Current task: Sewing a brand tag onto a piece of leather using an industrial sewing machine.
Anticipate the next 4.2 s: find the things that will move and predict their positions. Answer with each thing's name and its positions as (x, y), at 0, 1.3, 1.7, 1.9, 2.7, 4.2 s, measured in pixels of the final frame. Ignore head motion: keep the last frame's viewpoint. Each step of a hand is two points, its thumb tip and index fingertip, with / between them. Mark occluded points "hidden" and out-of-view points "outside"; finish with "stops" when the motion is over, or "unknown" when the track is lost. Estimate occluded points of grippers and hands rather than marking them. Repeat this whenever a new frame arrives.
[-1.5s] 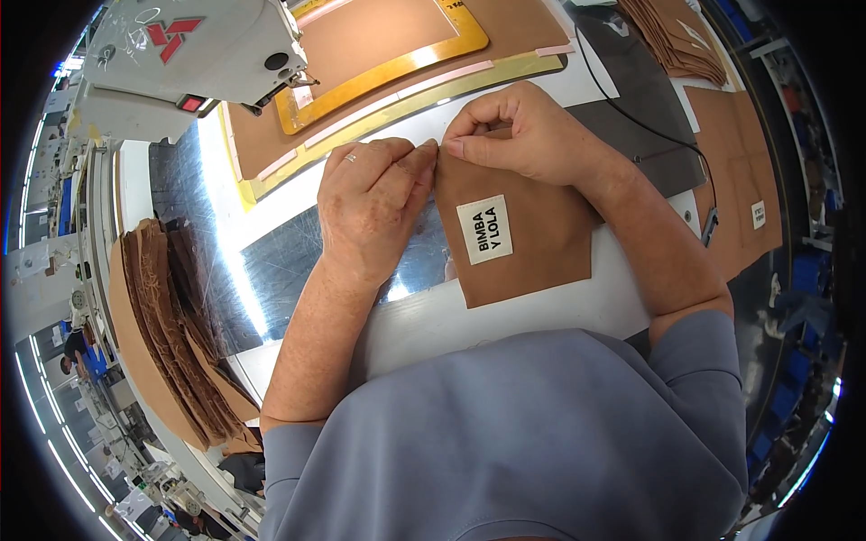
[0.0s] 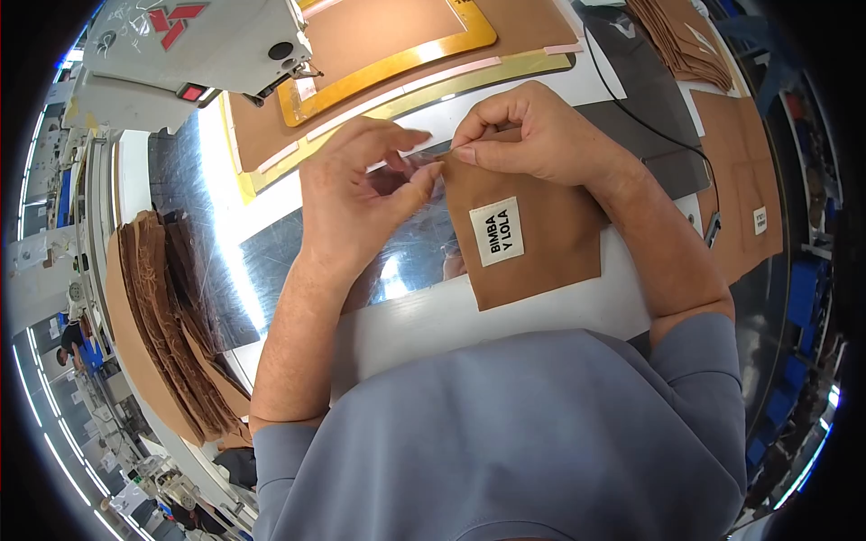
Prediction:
brown leather piece with white brand tag: (524, 226) (523, 226) (467, 214) (466, 206) (479, 213) (480, 215)
left hand: (410, 154)/(414, 138) (427, 160)/(423, 158) (375, 162)/(375, 175) (358, 176)/(358, 182) (418, 155)/(415, 154) (410, 152)/(407, 151)
right hand: (466, 159)/(460, 159) (460, 158)/(457, 155) (517, 129)/(517, 123) (498, 111)/(491, 105) (444, 155)/(434, 139) (451, 151)/(441, 141)

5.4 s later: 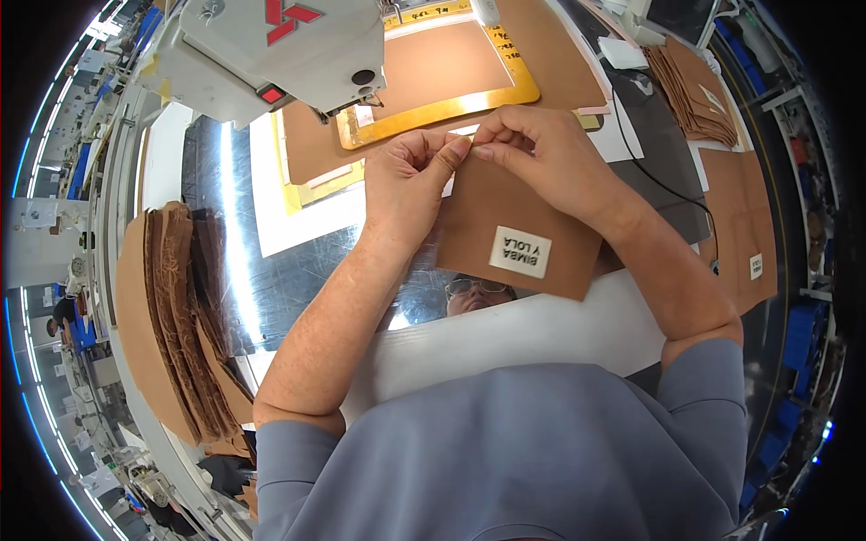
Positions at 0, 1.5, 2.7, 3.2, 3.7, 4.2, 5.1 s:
brown leather piece with white brand tag: (517, 223) (409, 99) (392, 94) (389, 103) (385, 92) (402, 92) (411, 102)
left hand: (464, 146)/(461, 152) (327, 124)/(326, 113) (348, 75)/(354, 56) (345, 106)/(339, 89) (366, 126)/(356, 113) (375, 153)/(371, 124) (418, 160)/(383, 118)
right hand: (482, 152)/(484, 144) (362, 67)/(364, 55) (369, 40)/(366, 36) (372, 76)/(366, 59) (378, 104)/(368, 58) (381, 110)/(368, 57) (376, 92)/(372, 58)

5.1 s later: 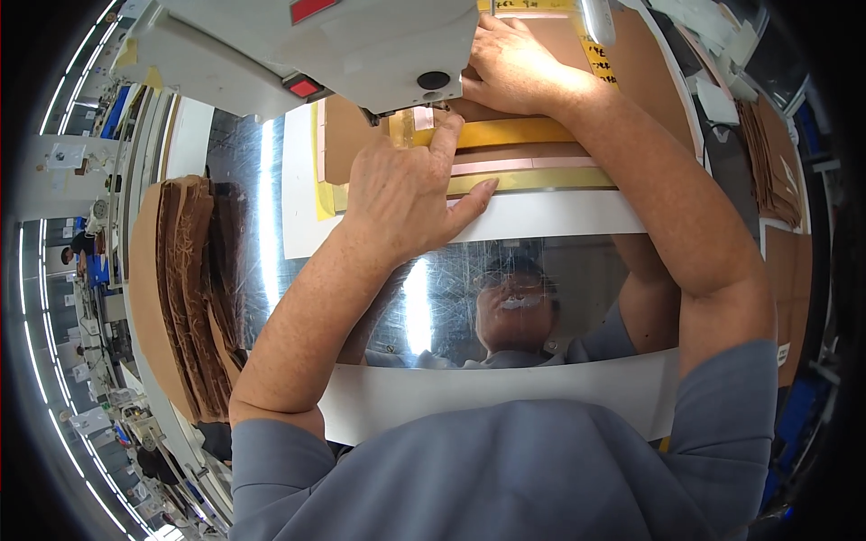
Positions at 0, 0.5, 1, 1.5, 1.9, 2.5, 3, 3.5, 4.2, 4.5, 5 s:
left hand: (483, 180)/(449, 119) (507, 183)/(448, 120) (484, 180)/(438, 121) (523, 196)/(462, 124) (511, 191)/(453, 125) (510, 172)/(460, 121) (508, 169)/(447, 122) (519, 172)/(459, 124) (520, 175)/(456, 125) (515, 179)/(455, 124) (526, 191)/(462, 126)

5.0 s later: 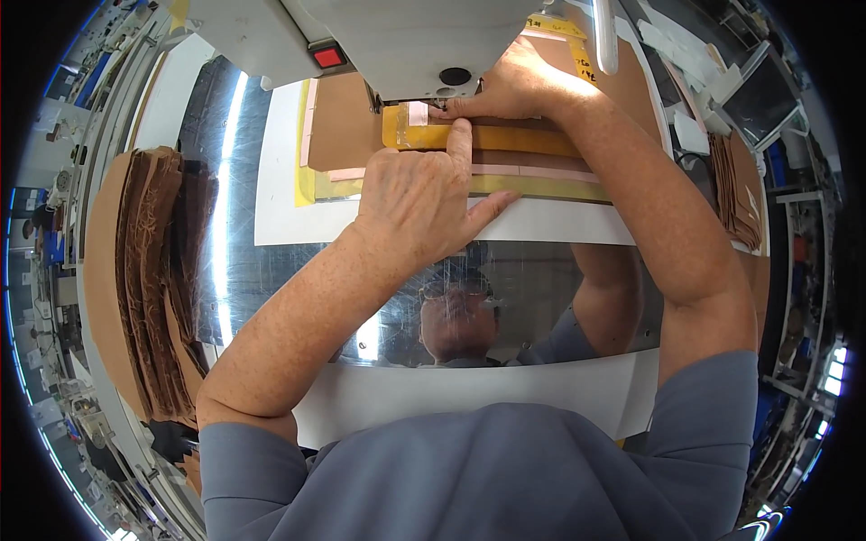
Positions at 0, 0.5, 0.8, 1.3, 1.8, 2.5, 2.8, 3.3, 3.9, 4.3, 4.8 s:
brown leather piece with white brand tag: (483, 118) (483, 118) (479, 118) (483, 117) (488, 113) (491, 116) (492, 116) (492, 110) (489, 111) (493, 128) (496, 138)
yellow sewing template frame: (490, 138) (490, 138) (490, 138) (490, 138) (490, 138) (490, 138) (490, 138) (504, 131) (514, 137) (529, 159) (534, 186)
left hand: (505, 198)/(448, 129) (506, 198)/(438, 126) (511, 193)/(440, 125) (507, 189)/(437, 129) (508, 188)/(448, 125) (511, 187)/(450, 127) (514, 187)/(448, 125) (507, 176)/(451, 113) (510, 186)/(452, 123) (514, 210)/(462, 132) (506, 246)/(470, 164)

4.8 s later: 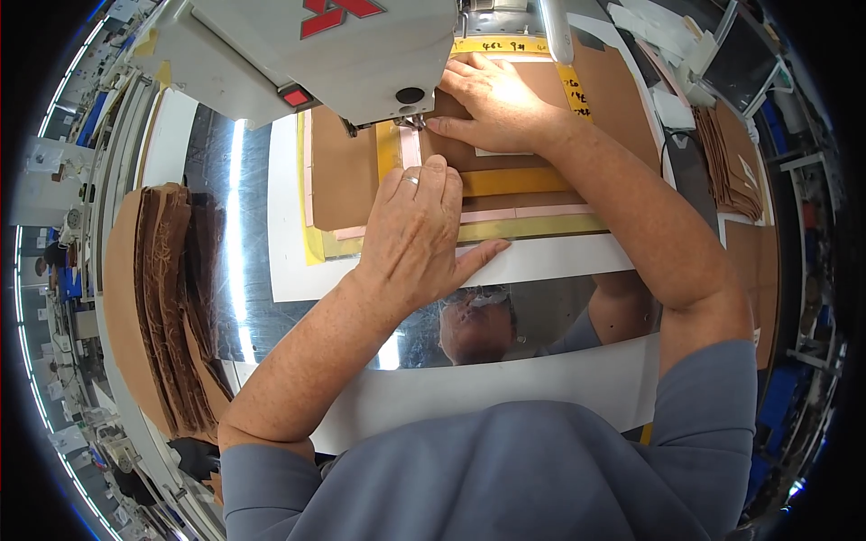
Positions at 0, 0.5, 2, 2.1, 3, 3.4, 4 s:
brown leather piece with white brand tag: (474, 142) (483, 149) (489, 189) (486, 191) (506, 183) (507, 183) (485, 179)
yellow sewing template frame: (487, 183) (493, 208) (510, 265) (508, 263) (535, 259) (535, 260) (505, 258)
left hand: (493, 244)/(450, 171) (497, 272)/(453, 194) (453, 216)/(435, 168) (452, 214)/(434, 167) (453, 219)/(436, 147) (456, 220)/(429, 154) (467, 225)/(444, 145)
right hand: (430, 128)/(422, 81) (442, 143)/(431, 101) (451, 199)/(443, 153) (455, 197)/(447, 150) (555, 116)/(572, 115) (556, 118)/(573, 114) (477, 187)/(487, 132)

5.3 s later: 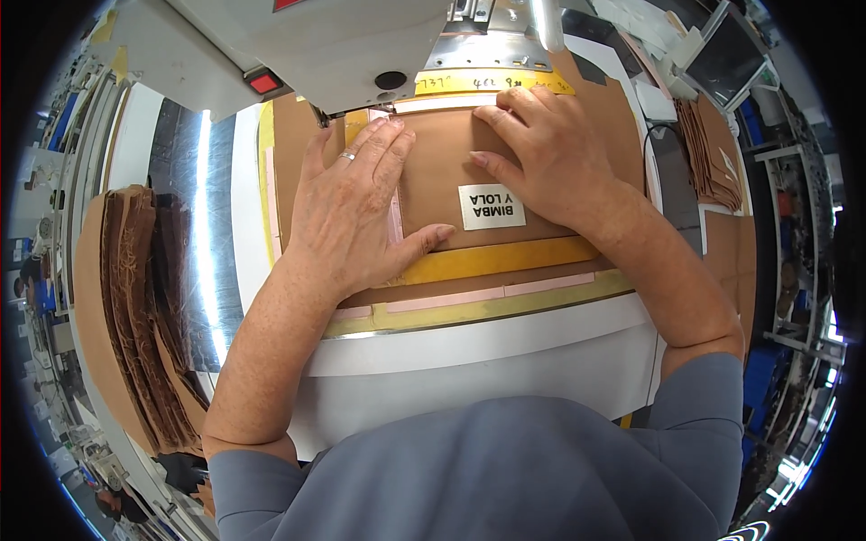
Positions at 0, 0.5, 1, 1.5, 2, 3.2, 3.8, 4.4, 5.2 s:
brown leather piece with white brand tag: (467, 176) (475, 173) (471, 174) (462, 174) (448, 175) (403, 183) (372, 188) (337, 199) (334, 202)
yellow sewing template frame: (487, 260) (492, 260) (486, 261) (475, 260) (456, 261) (405, 269) (372, 274) (347, 278) (347, 279)
left hand: (447, 228)/(405, 133) (449, 220)/(418, 131) (446, 221)/(415, 132) (434, 220)/(405, 133) (413, 219)/(383, 134) (401, 208)/(375, 123) (401, 211)/(393, 132) (399, 212)/(393, 132) (397, 198)/(399, 133)
right hand: (481, 161)/(491, 123) (504, 169)/(515, 124) (512, 178)/(526, 124) (504, 182)/(512, 126) (499, 182)/(512, 125) (465, 198)/(474, 128) (425, 201)/(443, 138) (420, 215)/(421, 140) (429, 220)/(424, 163)

